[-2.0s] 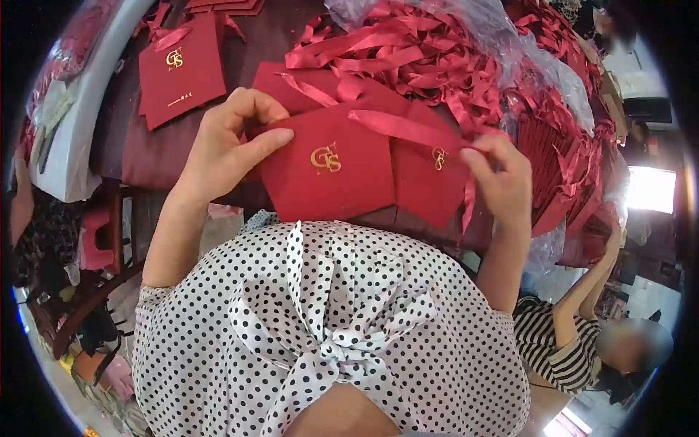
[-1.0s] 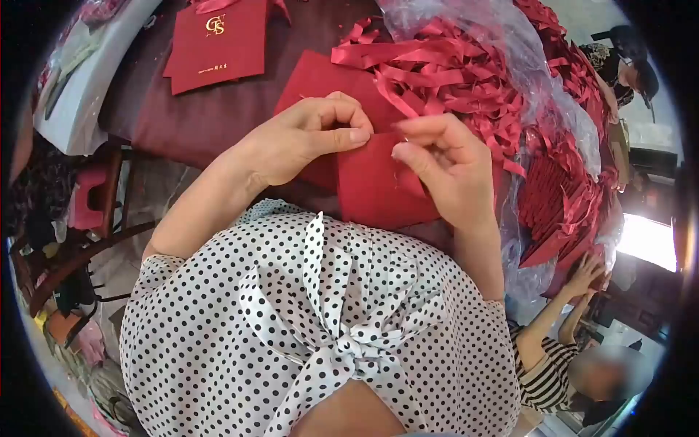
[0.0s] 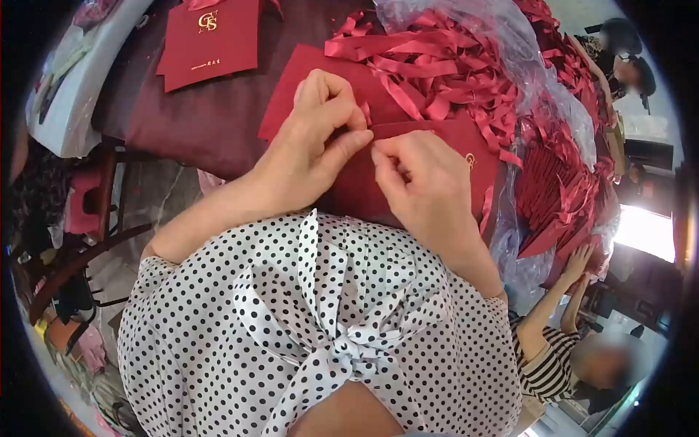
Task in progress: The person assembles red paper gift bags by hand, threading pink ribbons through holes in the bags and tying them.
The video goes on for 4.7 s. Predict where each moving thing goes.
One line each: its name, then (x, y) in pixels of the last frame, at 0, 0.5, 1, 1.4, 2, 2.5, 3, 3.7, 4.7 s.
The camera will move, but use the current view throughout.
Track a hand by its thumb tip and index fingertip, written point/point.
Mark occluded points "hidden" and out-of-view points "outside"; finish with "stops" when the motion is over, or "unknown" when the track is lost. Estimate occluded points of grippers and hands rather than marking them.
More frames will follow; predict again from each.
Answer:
red paper gift bag: (369, 180) (369, 179) (354, 190) (363, 185) (396, 166) (220, 24) stops
red paper gift bag: (475, 158) (475, 158) (475, 158) (475, 158) (475, 158) (475, 158) (459, 163) (435, 182) (435, 185)
pink satin ribbon: (370, 131) (368, 140) (364, 157) (393, 122) (371, 111) outside outside stops
pink satin ribbon: (486, 208) (486, 208) (486, 208) (486, 208) (486, 208) (486, 208) (486, 208) (506, 178) (503, 194)
left hand: (368, 139)/(356, 131) (362, 147)/(357, 143) (347, 155)/(353, 148) (345, 160)/(348, 151) (311, 36)/(310, 42) (203, 19)/outside (236, 5)/outside (433, 149)/(449, 131) (446, 155)/(440, 144)
right hand: (384, 152)/(389, 149) (375, 153)/(380, 145) (368, 170)/(379, 156) (382, 182)/(398, 168) (398, 208)/(411, 193) (321, 105)/(336, 48) (497, 146)/(503, 143) (539, 175)/(538, 174) (486, 199)/(496, 200)

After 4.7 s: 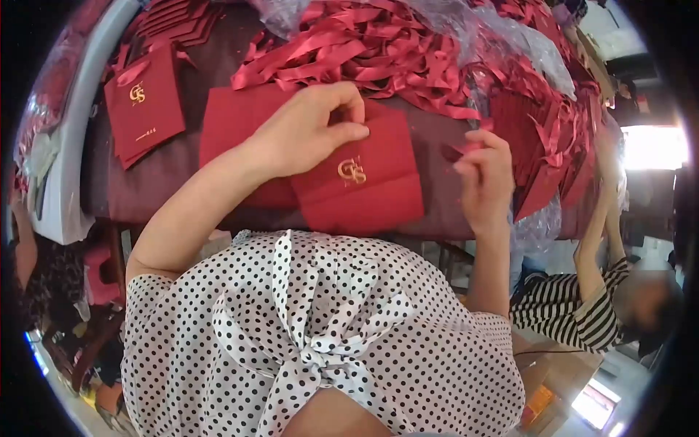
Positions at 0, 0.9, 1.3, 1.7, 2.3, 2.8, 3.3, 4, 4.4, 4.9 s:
red paper gift bag: (358, 175) (280, 172) (281, 173) (275, 173) (270, 172) (271, 182) (291, 177) (304, 161) (287, 169) (292, 175)
pink satin ribbon: (467, 151) (309, 117) (307, 122) (300, 120) (291, 103) (290, 121) (283, 103) (416, 134) (306, 149) (286, 127)
left hand: (362, 139)/(351, 131) (295, 123)/(296, 121) (290, 123)/(293, 122) (288, 116)/(289, 119) (276, 107)/(272, 108) (277, 122)/(282, 125) (239, 91)/(243, 75) (273, 143)/(246, 143) (273, 133)/(250, 124) (278, 123)/(282, 142)
right hand: (444, 164)/(455, 161) (316, 121)/(324, 113) (313, 127)/(316, 119) (309, 126)/(312, 120) (288, 115)/(296, 93) (295, 132)/(291, 113) (314, 137)/(329, 117) (480, 229)/(494, 187) (341, 159)/(334, 132) (286, 116)/(283, 119)

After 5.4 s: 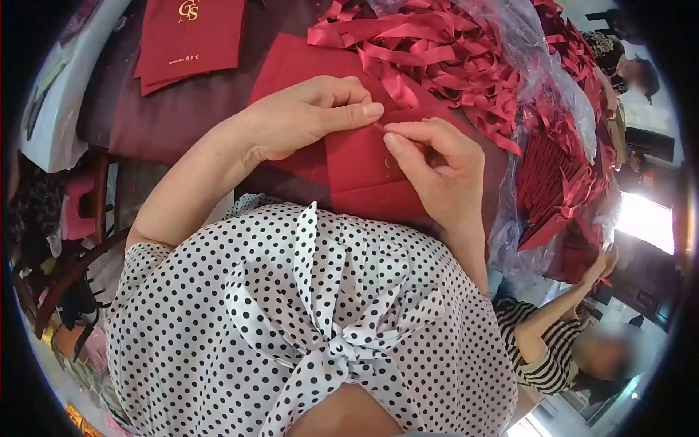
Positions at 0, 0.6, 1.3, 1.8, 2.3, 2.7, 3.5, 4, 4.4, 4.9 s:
red paper gift bag: (374, 169) (368, 174) (368, 173) (368, 188) (400, 193) (394, 198) (420, 184) (389, 149) (387, 132) (364, 157)
pink satin ribbon: (382, 128) (404, 152) (346, 125) (376, 163) (372, 129) (414, 143) (448, 102) (434, 95) (423, 90) (410, 84)
pink satin ribbon: hidden hidden hidden hidden hidden hidden (514, 151) (487, 149) (496, 159) (405, 117)
left hand: (376, 112)/(359, 128) (372, 127)/(352, 123) (331, 135)/(329, 125) (330, 146)/(332, 142) (343, 141)/(342, 128) (359, 126)/(373, 111) (425, 109)/(421, 100) (368, 101)/(370, 85) (364, 91)/(388, 67) (387, 92)/(380, 91)
right hand: (382, 149)/(389, 138) (381, 145)/(387, 143) (359, 144)/(375, 144) (351, 159)/(367, 134) (392, 188)/(417, 179) (456, 212)/(495, 202) (521, 164)/(530, 163) (499, 144)/(495, 135) (475, 186)/(478, 177) (443, 180)/(444, 167)

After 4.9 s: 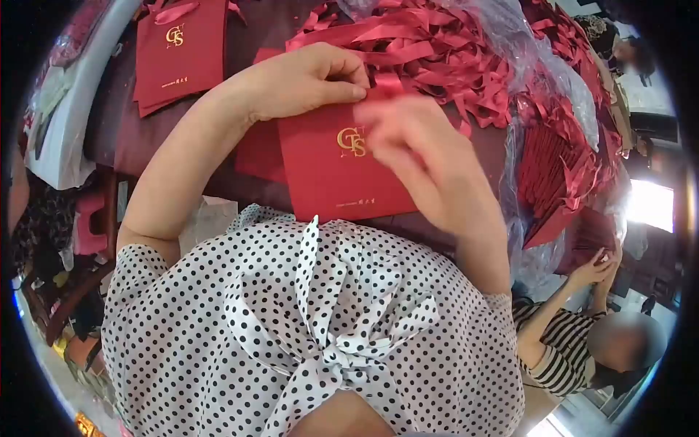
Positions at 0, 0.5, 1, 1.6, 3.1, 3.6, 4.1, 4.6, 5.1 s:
red paper gift bag: (347, 161) (341, 160) (346, 174) (338, 180) (364, 166) (346, 184) (348, 189) (347, 191) (339, 187)
pink satin ribbon: (387, 83) (375, 80) hidden hidden (378, 94) (364, 109) (365, 115) (365, 112) (361, 111)
pink satin ribbon: (377, 115) (384, 120) (375, 119) (375, 127) (461, 176) (367, 159) (364, 159) (348, 151) (344, 137)
left hand: (364, 93)/(359, 94) (355, 113)/(356, 114) (361, 126)/(360, 118) (355, 128)/(367, 115) (332, 134)/(300, 123) (333, 139)/(313, 151) (339, 141)/(331, 148) (342, 148)/(327, 146) (330, 137)/(313, 149)
right hand: (422, 176)/(421, 162) (393, 133)/(400, 130) (392, 148)/(392, 145) (375, 143)/(388, 119) (520, 308)/(526, 282) (360, 173)/(364, 155) (368, 169)/(366, 161) (357, 160)/(367, 160) (354, 149)/(360, 144)

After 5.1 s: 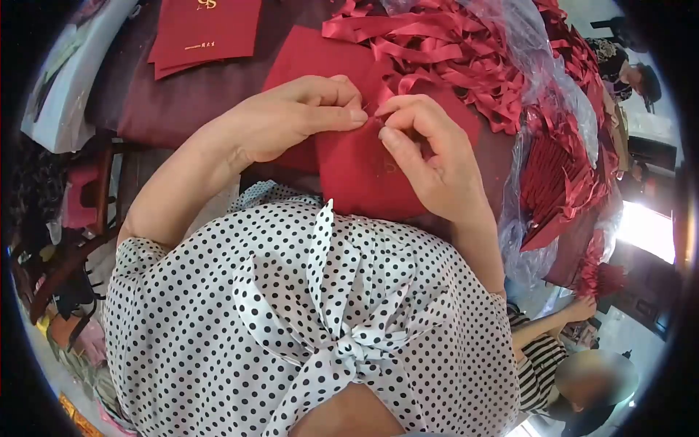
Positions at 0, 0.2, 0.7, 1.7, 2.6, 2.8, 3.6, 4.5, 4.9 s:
red paper gift bag: (369, 169) (365, 170) (359, 175) (352, 179) (404, 173) (408, 160) (202, 63) (216, 54) (216, 54)
red paper gift bag: (459, 115) (459, 115) (459, 115) (459, 115) (459, 115) (459, 115) (432, 134) (399, 153) (385, 147)
pink satin ribbon: (397, 98) (395, 98) (392, 96) (395, 101) (463, 147) (472, 132) hidden hidden hidden
pink satin ribbon: (379, 120) (377, 127) (360, 140) (348, 150) (383, 107) (402, 150) (198, 27) (215, 14) (215, 14)
pink satin ribbon: hidden hidden hidden hidden hidden hidden hidden (479, 70) (565, 112)
left hand: (365, 119)/(343, 130) (363, 122)/(348, 133) (359, 119)/(346, 128) (329, 154)/(335, 147) (363, 78)/(355, 73) (332, 48)/(331, 26) (177, 52)/(155, 42) (399, 122)/(401, 106) (382, 111)/(387, 96)
right hand: (390, 132)/(395, 129) (379, 139)/(384, 136) (368, 151)/(380, 152) (346, 164)/(368, 150) (421, 191)/(414, 181) (403, 202)/(423, 196) (470, 105)/(475, 103) (484, 60)/(491, 60) (577, 118)/(584, 113)

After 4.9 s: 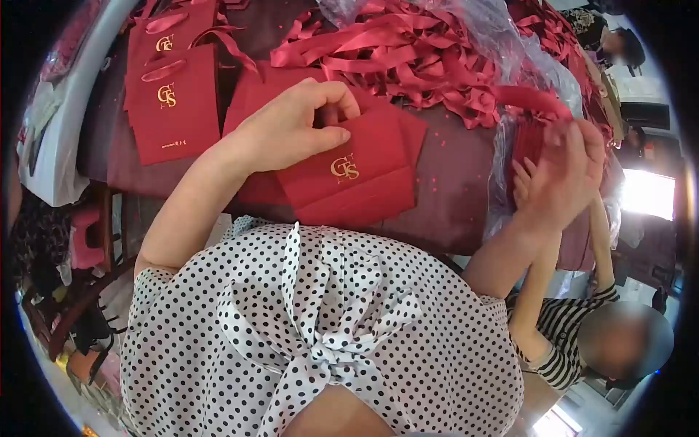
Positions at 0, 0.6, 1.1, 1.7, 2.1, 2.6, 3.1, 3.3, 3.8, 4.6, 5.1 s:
red paper gift bag: (352, 169) (345, 168) (346, 177) (345, 179) (341, 184) (335, 204) (365, 164) (354, 179) (354, 164) (349, 180) (343, 181)
pink satin ribbon: (535, 102) (388, 148) (394, 165) (376, 157) (356, 132) (355, 158) (343, 55) (357, 115) (466, 181) (351, 147) (332, 154)
left hand: (339, 137)/(341, 121) (349, 126)/(348, 126) (355, 132)/(360, 128) (354, 136)/(344, 135) (351, 137)/(342, 135) (344, 150)/(355, 140) (297, 89)/(291, 87) (307, 107)/(303, 73) (319, 142)/(299, 129) (324, 149)/(315, 151) (322, 138)/(324, 139)
right hand: (550, 106)/(558, 98) (428, 133)/(441, 131) (385, 149)/(389, 139) (370, 140)/(376, 136) (367, 146)/(375, 141) (362, 155)/(373, 139) (390, 152)/(398, 137) (388, 150)/(392, 132) (514, 261)/(530, 239) (351, 164)/(354, 149) (344, 169)/(346, 166)

